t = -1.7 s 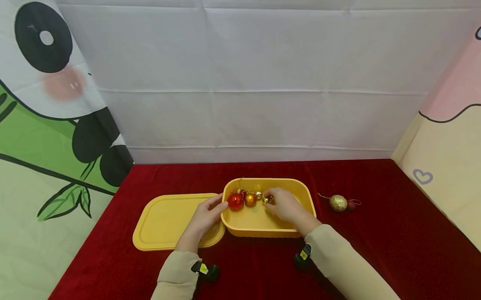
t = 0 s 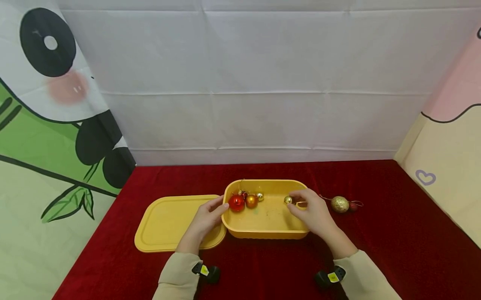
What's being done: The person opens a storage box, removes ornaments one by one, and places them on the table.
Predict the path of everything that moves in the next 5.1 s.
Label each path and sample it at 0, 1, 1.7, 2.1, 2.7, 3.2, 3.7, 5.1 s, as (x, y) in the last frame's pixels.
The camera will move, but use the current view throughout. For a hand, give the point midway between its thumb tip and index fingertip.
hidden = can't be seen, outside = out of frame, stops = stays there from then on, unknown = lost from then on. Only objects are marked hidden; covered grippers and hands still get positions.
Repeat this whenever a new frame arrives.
small shiny gold ornament: (289, 200) (318, 186) (332, 183) (341, 181) (355, 180) (365, 183) (369, 188) hidden
right hand: (281, 200) (311, 185) (324, 182) (334, 180) (349, 179) (358, 181) (362, 185) (353, 199)

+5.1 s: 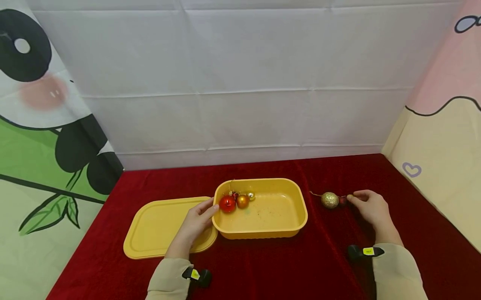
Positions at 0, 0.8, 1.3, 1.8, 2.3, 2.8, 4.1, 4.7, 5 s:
right hand: (343, 195) (344, 184) (337, 182) (327, 183) (314, 183) (301, 185) (263, 188) (248, 190) (244, 191)

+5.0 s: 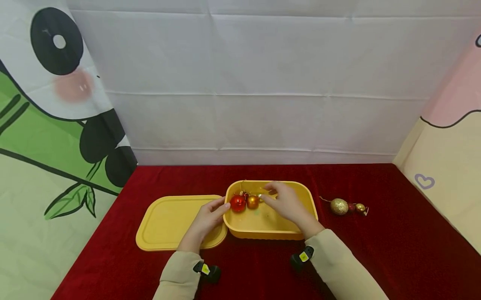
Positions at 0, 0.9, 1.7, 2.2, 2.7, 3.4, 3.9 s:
orange-gold ball ornament: (253, 202) (253, 202) (252, 202) (252, 207) (255, 206) (262, 203) (271, 202)
right hand: (255, 192) (245, 200) (242, 202) (243, 205) (245, 205) (253, 202) (263, 201)

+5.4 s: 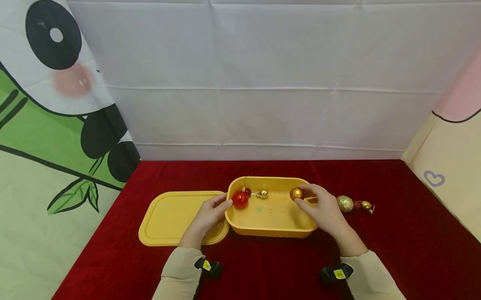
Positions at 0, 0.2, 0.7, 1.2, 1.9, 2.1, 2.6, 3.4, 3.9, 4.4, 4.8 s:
orange-gold ball ornament: (296, 194) (300, 193) (310, 186) (321, 183) (340, 177) (346, 177) (357, 175) (369, 175) (372, 176) (375, 180) (373, 184)
right hand: (290, 193) (293, 191) (304, 185) (314, 180) (335, 175) (340, 174) (352, 173) (363, 173) (367, 174) (371, 179) (368, 182)

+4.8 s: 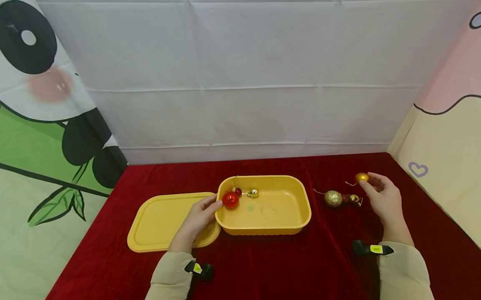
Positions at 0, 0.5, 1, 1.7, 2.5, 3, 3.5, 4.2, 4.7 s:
orange-gold ball ornament: (362, 178) (356, 185) (352, 188) (348, 189) (336, 183) stops
right hand: (357, 177) (351, 182) (346, 185) (343, 186) (343, 184) (343, 181) (341, 180) (327, 179) (310, 180)

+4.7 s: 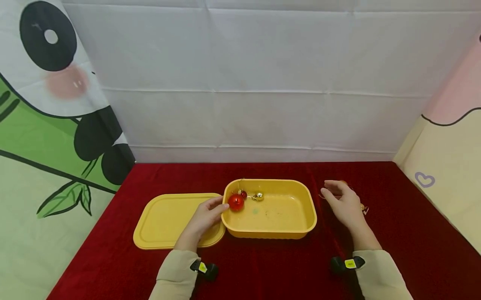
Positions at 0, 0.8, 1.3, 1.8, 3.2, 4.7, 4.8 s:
right hand: (316, 185) (291, 192) (276, 194) (262, 197) (227, 203) (224, 206) (223, 207)

